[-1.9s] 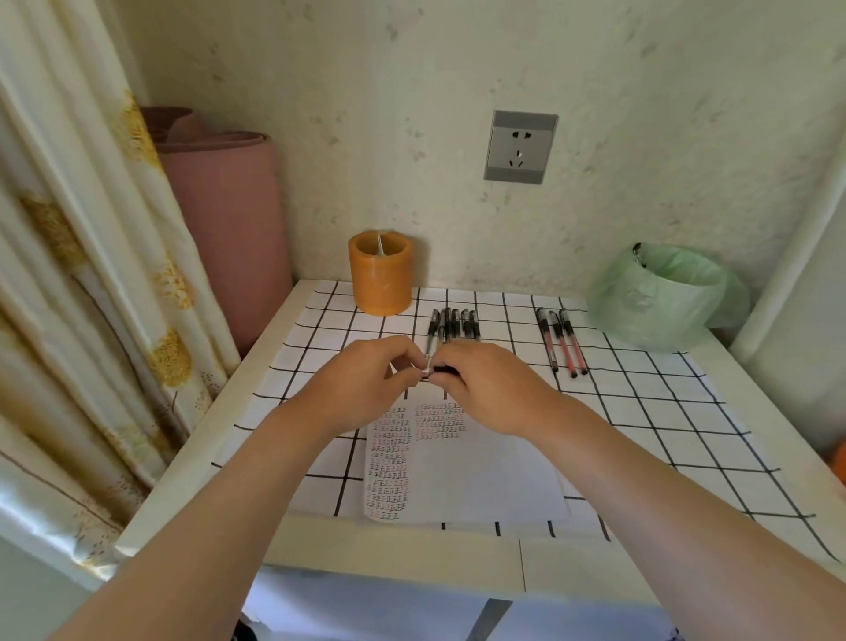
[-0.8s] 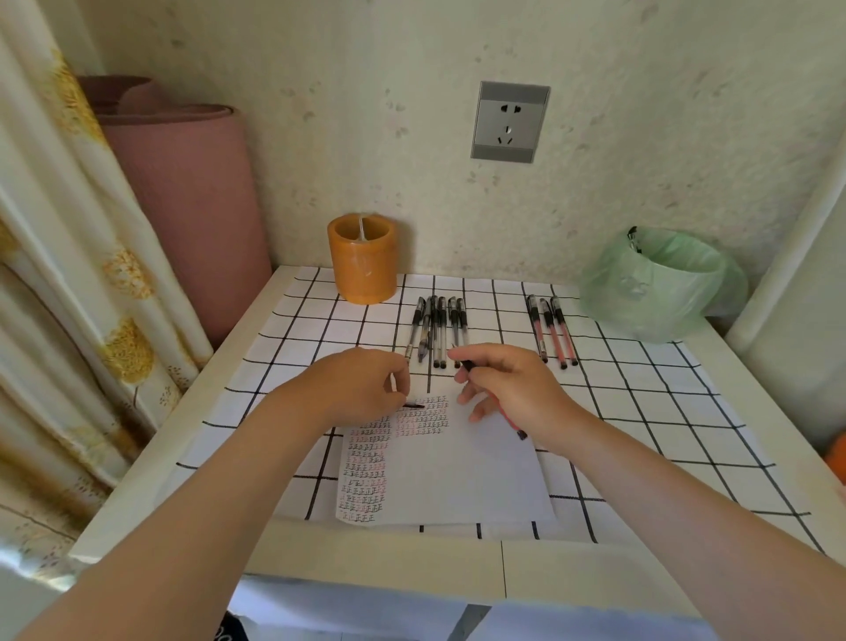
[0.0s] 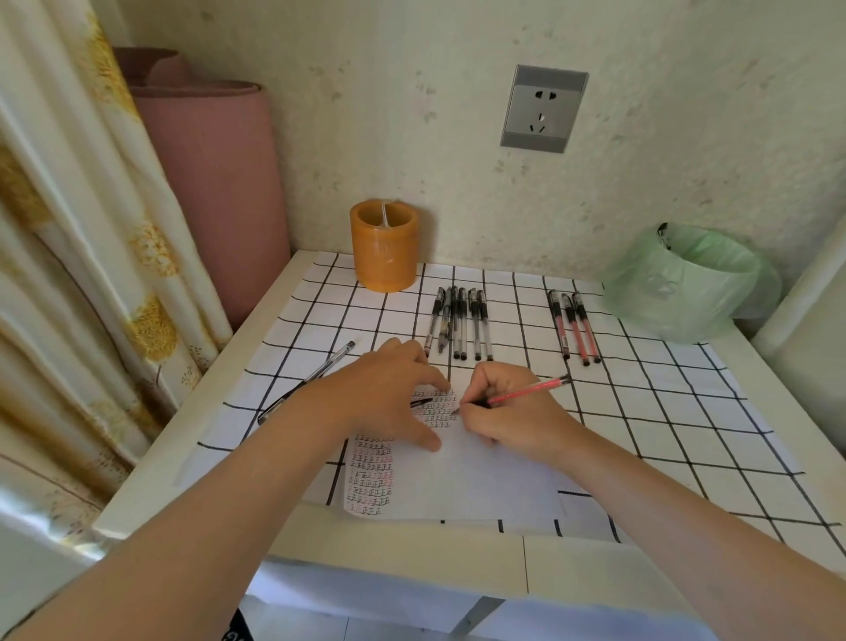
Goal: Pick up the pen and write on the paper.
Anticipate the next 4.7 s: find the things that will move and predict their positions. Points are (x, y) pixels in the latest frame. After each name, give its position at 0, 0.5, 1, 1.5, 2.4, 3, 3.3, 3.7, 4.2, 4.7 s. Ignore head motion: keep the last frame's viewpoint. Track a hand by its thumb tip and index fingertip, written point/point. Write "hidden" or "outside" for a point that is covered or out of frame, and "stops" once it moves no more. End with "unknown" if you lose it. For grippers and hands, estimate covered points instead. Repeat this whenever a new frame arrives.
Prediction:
red gel pen: (516, 394) (513, 402) (513, 404) (510, 410) (512, 409) (527, 387) (506, 366) (485, 386) (465, 375) (463, 380)
clear pen cap with black clip: (420, 402) (423, 399) (421, 399) (423, 400) (424, 399) (420, 401) (419, 402) (423, 398) (433, 381) (444, 384)
left hand: (444, 445)/(454, 382) (454, 444)/(466, 396) (454, 443)/(466, 396) (454, 444)/(464, 397) (454, 445)/(464, 397) (446, 427)/(462, 389) (410, 411)/(410, 381) (414, 397)/(413, 394) (417, 374)/(422, 378) (440, 378)/(438, 393)
right hand: (466, 410)/(469, 407) (463, 419)/(473, 418) (464, 420)/(476, 419) (464, 425)/(475, 420) (461, 428)/(470, 422) (471, 394)/(479, 393) (482, 364)/(457, 339) (484, 352)/(467, 334) (463, 375)/(449, 368) (465, 381)/(460, 379)

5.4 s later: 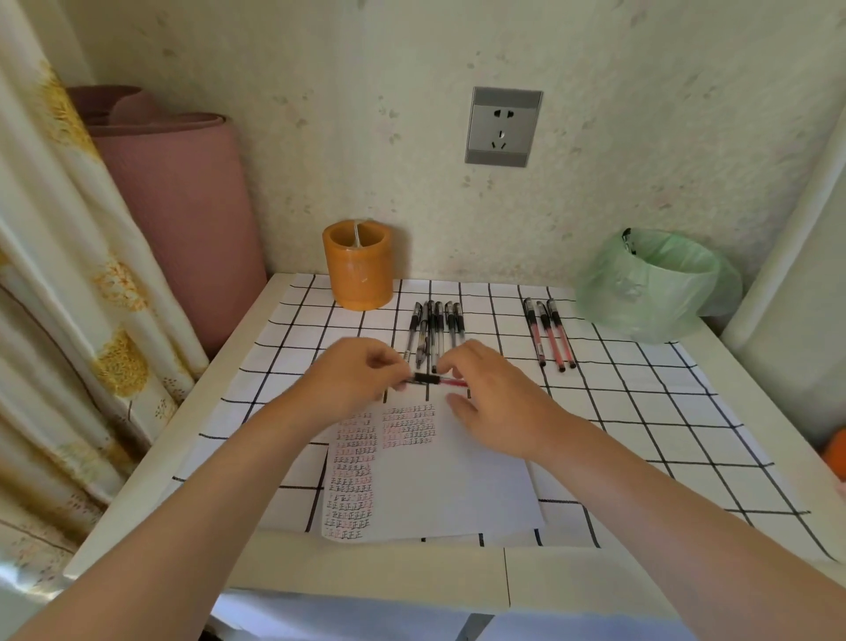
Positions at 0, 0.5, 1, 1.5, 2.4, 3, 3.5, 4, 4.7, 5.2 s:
red gel pen: (439, 379) (526, 329) (520, 312) (516, 339) stops
clear pen cap with black clip: (412, 378) (512, 303) (518, 309) (510, 312) stops
black gel pen: (281, 406) (281, 406) (281, 406) (292, 397) (351, 384) (403, 382) (440, 386) (482, 380) (487, 412) (485, 420)
clear pen cap with black clip: (246, 442) (246, 442) (246, 442) (277, 422) (340, 382) (384, 379) (396, 412) (398, 419) (402, 428) (402, 428)
left hand: (409, 365)/(410, 377) (444, 394)/(448, 371) (454, 443)/(457, 393) (303, 405)/(287, 386) (336, 384)/(341, 377) (392, 387)/(388, 380) (384, 406)/(382, 402) (412, 430)/(410, 401) (432, 450)/(438, 413) (433, 456)/(442, 412)
right hand: (445, 396)/(441, 375) (537, 352)/(532, 354) (511, 339)/(514, 338) (360, 401)/(347, 388) (373, 372)/(356, 366) (393, 375)/(394, 389) (439, 389)/(424, 386) (438, 382)/(426, 369) (445, 431)/(457, 428) (442, 434)/(451, 432)

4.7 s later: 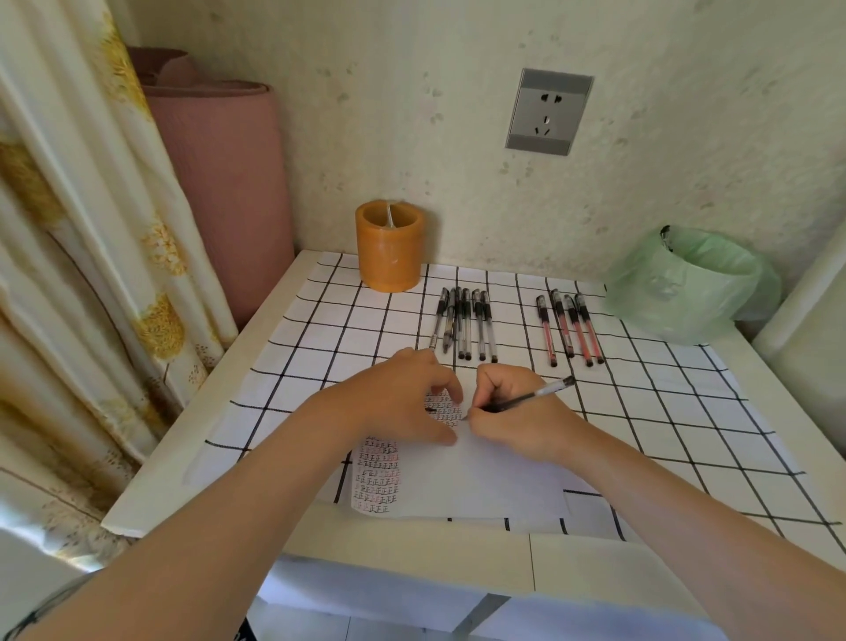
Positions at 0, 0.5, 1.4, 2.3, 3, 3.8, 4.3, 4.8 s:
black gel pen: (524, 398) (522, 406) (525, 406) (524, 410) (510, 373) (488, 376) stops
clear pen cap with black clip: (431, 410) (431, 410) (431, 409) (431, 410) (417, 408) (438, 379) (464, 385) (454, 387)
left hand: (459, 434)/(466, 398) (460, 439)/(469, 397) (459, 438)/(470, 397) (459, 439)/(470, 397) (413, 417)/(416, 394) (429, 384)/(427, 371) (465, 388)/(459, 386) (458, 377)/(455, 381)
right hand: (472, 416)/(485, 413) (469, 418)/(480, 417) (472, 423)/(484, 420) (471, 426)/(483, 423) (495, 356)/(468, 332) (467, 382)/(456, 373) (461, 394)/(483, 390) (439, 397)/(471, 382)

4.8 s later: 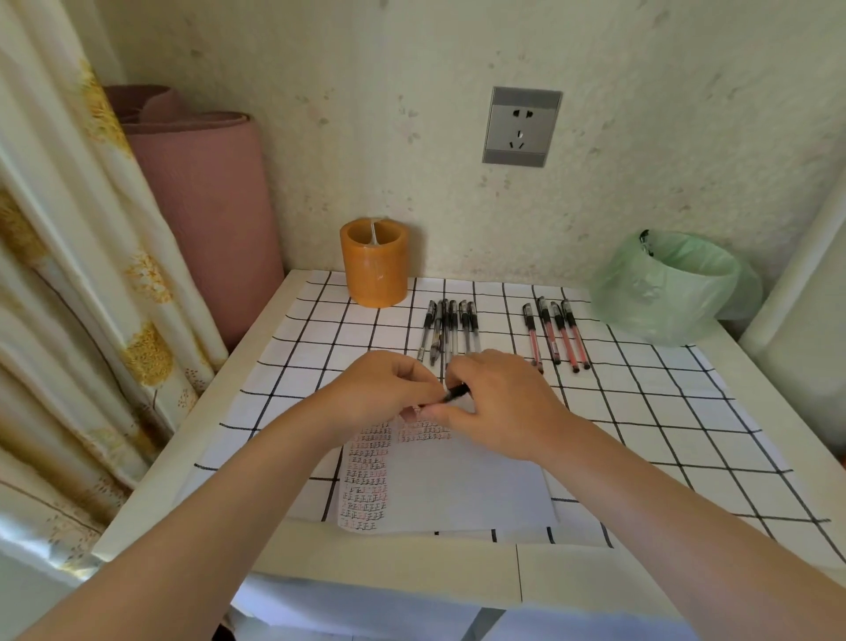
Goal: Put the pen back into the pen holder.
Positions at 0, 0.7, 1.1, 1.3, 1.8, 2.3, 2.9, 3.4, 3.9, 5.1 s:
black gel pen: (455, 393) (490, 326) (473, 301) (459, 321) (459, 321) (459, 321) (459, 321) (459, 321) hidden hidden
clear pen cap with black clip: (438, 400) (479, 305) (479, 304) (477, 306) hidden hidden hidden hidden hidden hidden
bunch of black gel pens: (438, 332) (438, 332) (438, 332) (437, 324) (399, 337) (385, 364) (369, 366) (353, 340) (388, 276) (352, 217)
left hand: (442, 390)/(440, 394) (424, 345)/(427, 320) (425, 350)/(436, 329) (408, 346)/(417, 324) (380, 351)/(394, 315) (373, 366)/(381, 340) (360, 377)/(358, 365) (353, 307)/(353, 323) (350, 237)/(350, 224) (368, 251)/(355, 219)
right hand: (422, 411)/(455, 395) (504, 348)/(505, 346) (461, 326)/(463, 330) (423, 345)/(449, 343) (421, 351)/(430, 343) (406, 368)/(395, 344) (397, 371)/(384, 356) (351, 355)/(341, 354) (381, 278)/(371, 278) (349, 225)/(362, 228)

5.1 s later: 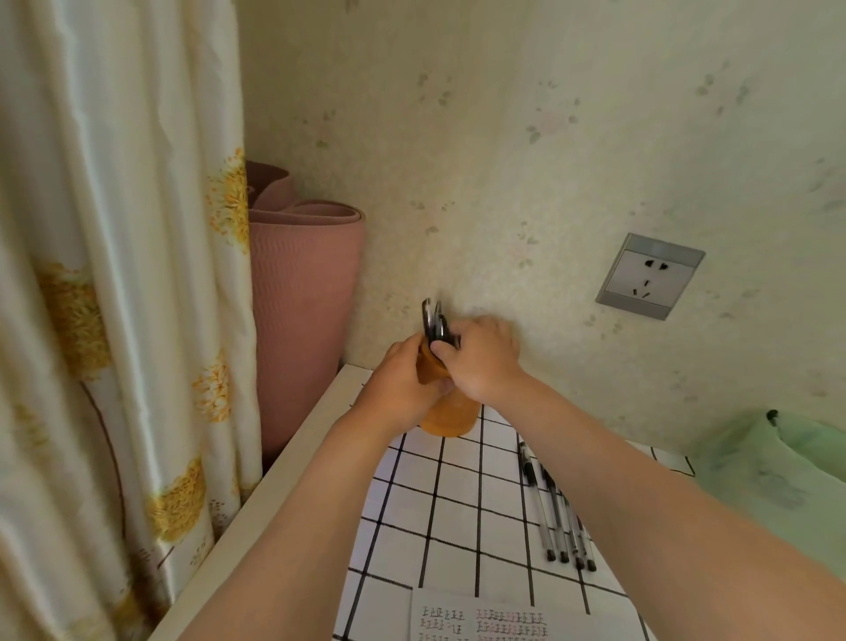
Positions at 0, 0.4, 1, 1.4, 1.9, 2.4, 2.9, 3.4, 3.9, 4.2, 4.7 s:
bunch of black gel pens: (551, 506) (551, 506) (551, 506) (578, 512) (557, 522) (531, 513) (550, 480) (545, 483) (532, 456) (524, 339) (469, 329)
left hand: (453, 375)/(442, 334) (455, 383)/(449, 347) (488, 385)/(485, 374) (516, 480)/(519, 436) (521, 518)/(516, 500) (499, 504)/(501, 489) (530, 421)/(544, 379) (535, 425)/(549, 399) (482, 356)/(485, 330) (441, 361)/(418, 322) (445, 372)/(445, 322)
right hand: (434, 340)/(444, 342) (450, 361)/(458, 340) (545, 453)/(562, 461) (528, 502)/(551, 488) (544, 519)/(536, 506) (521, 506)/(514, 489) (509, 471)/(490, 456) (505, 467)/(495, 453) (514, 445)/(496, 441) (515, 332)/(502, 321) (459, 320)/(454, 315)

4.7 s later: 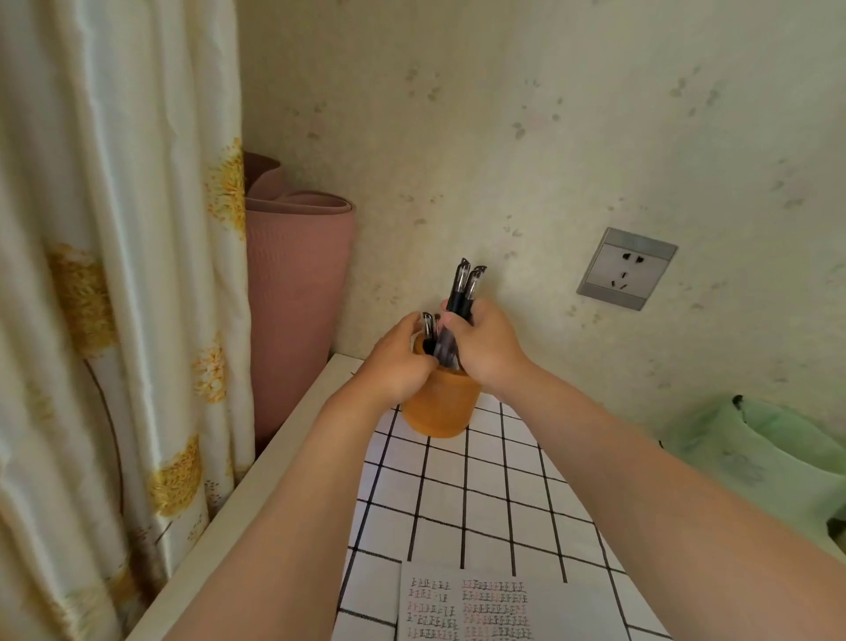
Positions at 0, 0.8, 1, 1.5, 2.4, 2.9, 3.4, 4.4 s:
bunch of black gel pens: (456, 317) (443, 327) (440, 327) (441, 333) (446, 341) stops
bunch of red gel pens: hidden hidden hidden hidden (653, 495) (629, 501) (595, 487) (592, 443)
left hand: (433, 359)/(433, 312) (436, 336)/(436, 306) (429, 336)/(424, 289) (430, 329)/(418, 288) (604, 469)/(609, 440) (562, 485)/(582, 430) (543, 478)/(561, 439) (563, 407)/(582, 376)
right hand: (447, 309)/(442, 305) (447, 336)/(430, 312) (439, 344)/(426, 314) (435, 352)/(443, 294) (611, 494)/(636, 487) (607, 508)/(596, 497) (587, 493)/(588, 482) (548, 445)/(541, 438)

